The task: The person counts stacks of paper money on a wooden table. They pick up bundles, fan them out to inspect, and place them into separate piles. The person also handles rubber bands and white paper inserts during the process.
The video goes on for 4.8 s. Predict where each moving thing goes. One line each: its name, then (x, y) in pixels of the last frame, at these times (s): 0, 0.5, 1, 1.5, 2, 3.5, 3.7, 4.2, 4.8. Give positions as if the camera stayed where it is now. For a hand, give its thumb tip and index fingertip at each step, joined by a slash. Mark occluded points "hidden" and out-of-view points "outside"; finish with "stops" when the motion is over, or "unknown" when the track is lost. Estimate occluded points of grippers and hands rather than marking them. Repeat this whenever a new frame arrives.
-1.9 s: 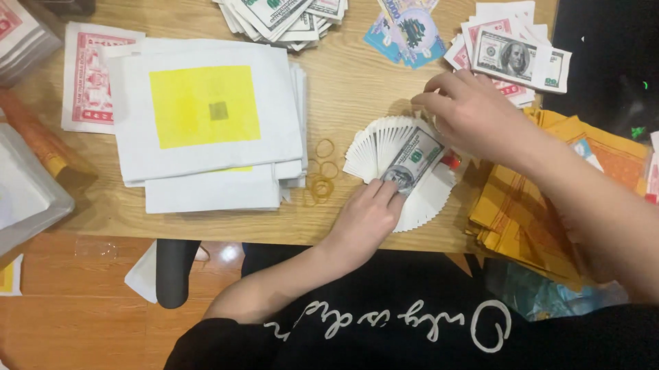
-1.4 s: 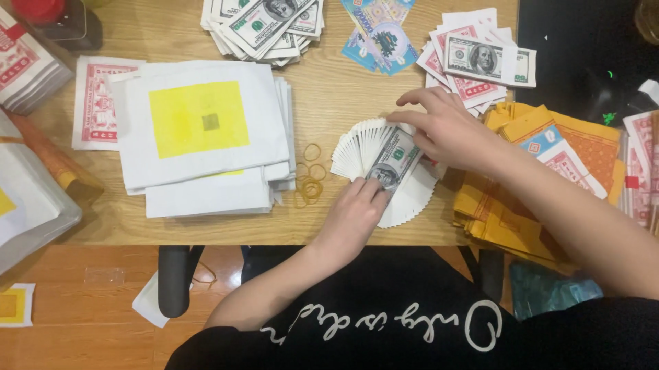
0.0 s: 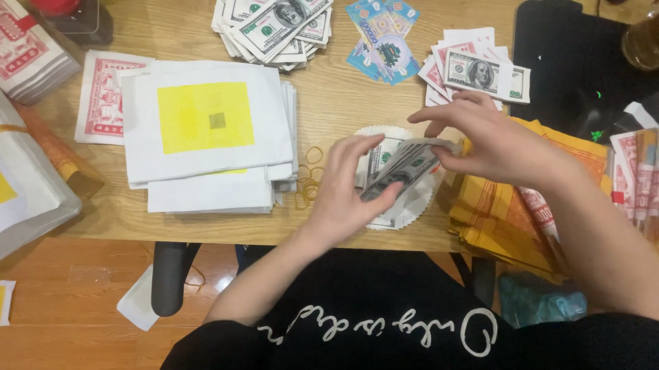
fanned stack of dollar bills: (396, 200) (396, 200) (396, 200) (396, 200) (396, 200) (379, 175) (380, 176) (381, 177) (406, 199)
small batch of dollar bills: (402, 168) (389, 164) (389, 171) (314, 112) (282, 14) (285, 20) stops
small batch of dollar bills: hidden hidden hidden (382, 177) (382, 177) (380, 177) (381, 178) (382, 176) (398, 172)
left hand: (401, 190)/(387, 144) (407, 179)/(431, 140) (403, 188)/(419, 184) (334, 124)/(341, 106) (392, 200)/(402, 202) (399, 218)/(389, 224) (400, 219)/(390, 224) (400, 221)/(390, 226) (393, 154)/(379, 118)
right hand: (434, 155)/(412, 122) (460, 120)/(439, 83) (412, 139)/(392, 110) (340, 89)/(330, 76) outside (379, 131)/(352, 134) (367, 134)/(353, 136) (367, 142)/(365, 139) (430, 141)/(399, 100)

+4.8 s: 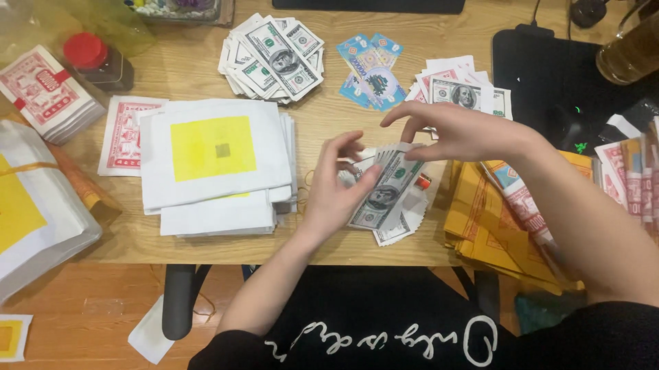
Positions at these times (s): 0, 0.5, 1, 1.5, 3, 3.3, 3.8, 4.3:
fanned stack of dollar bills: (402, 216) (402, 216) (402, 216) (402, 216) (379, 196) (384, 194) (396, 179) (407, 186)
small batch of dollar bills: (385, 189) (378, 177) (377, 183) (314, 29) (273, 62) stops
left hand: (380, 173)/(365, 142) (397, 195)/(415, 168) (388, 202)/(404, 194) (341, 187)/(342, 160) (401, 238)/(393, 238) (398, 230)/(393, 229) (388, 185)/(378, 183) (378, 182)/(377, 177)
right hand: (413, 160)/(382, 125) (422, 143)/(415, 110) (398, 157)/(380, 127) (358, 13)/(362, 15) (365, 181)/(368, 171) (381, 171)/(380, 167) (405, 160)/(404, 145) (405, 190)/(402, 179)

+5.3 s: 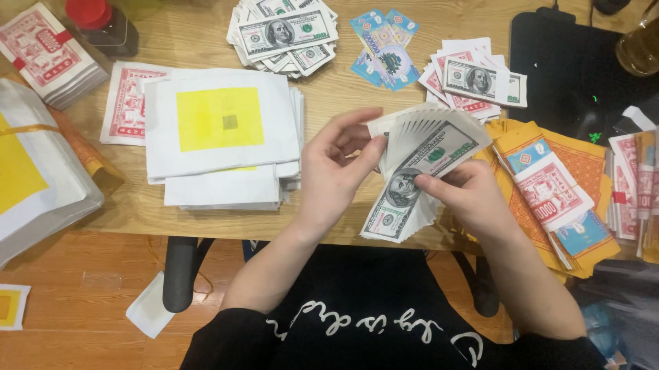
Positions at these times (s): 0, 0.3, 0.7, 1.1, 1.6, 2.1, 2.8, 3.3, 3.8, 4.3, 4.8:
fanned stack of dollar bills: (422, 172) (421, 173) (414, 181) (408, 196) (402, 209) (372, 203) (340, 125) (401, 169) (401, 178) (396, 181) (406, 183)
small batch of dollar bills: hidden hidden (414, 130) (408, 164) (409, 162) (341, 6) (287, 26) stops
left hand: (382, 138)/(379, 120) (385, 145)/(382, 127) (389, 163)/(395, 144) (392, 196)/(400, 183) (387, 199)/(391, 185) (366, 200)/(366, 205) (344, 135)/(350, 133) (376, 146)/(375, 141) (369, 137)/(373, 138) (368, 141)/(370, 137) (379, 182)/(392, 172)
right hand: (414, 181)/(409, 163) (412, 183)/(408, 164) (412, 186)/(410, 165) (501, 179)/(456, 121) (400, 166)/(402, 159) outside outside/(359, 22) (394, 166)/(394, 158) (393, 170)/(389, 162) (391, 176)/(388, 161) (410, 182)/(407, 160)

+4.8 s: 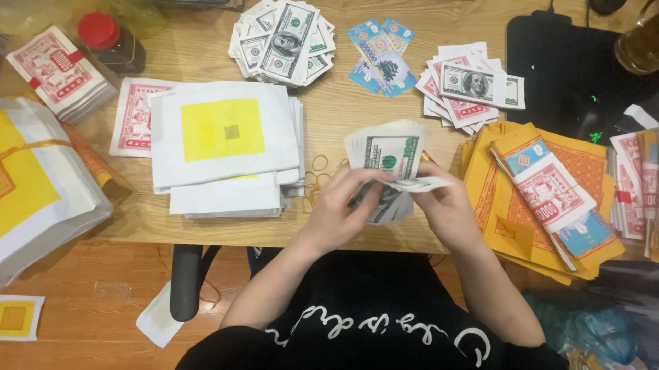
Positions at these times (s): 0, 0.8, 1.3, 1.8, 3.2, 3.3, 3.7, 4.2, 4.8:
fanned stack of dollar bills: (402, 190) (362, 193) (254, 141) (303, 142) (384, 171) (377, 168) (367, 176) (360, 168) (353, 174)
small batch of dollar bills: (386, 154) (367, 163) (292, 20) (288, 38) stops
bundle of dollar bills: (482, 86) (482, 86) (482, 86) (482, 86) (482, 86) (482, 86) (483, 84) (486, 63) (367, 146)
left hand: (377, 190)/(389, 180) (347, 186)/(353, 175) (240, 135)/(243, 123) (291, 138)/(292, 136) (389, 159)/(388, 162) (379, 156)/(378, 161) (369, 162)/(372, 159) (360, 152)/(355, 141) (367, 150)/(364, 128)
right hand: (409, 189)/(405, 167) (381, 156)/(367, 141) (329, 32)/(336, 32) (311, 117)/(305, 115) (403, 164)/(398, 157) (429, 156)/(426, 134) (487, 110)/(480, 59) (491, 100)/(490, 31) (375, 189)/(380, 140)

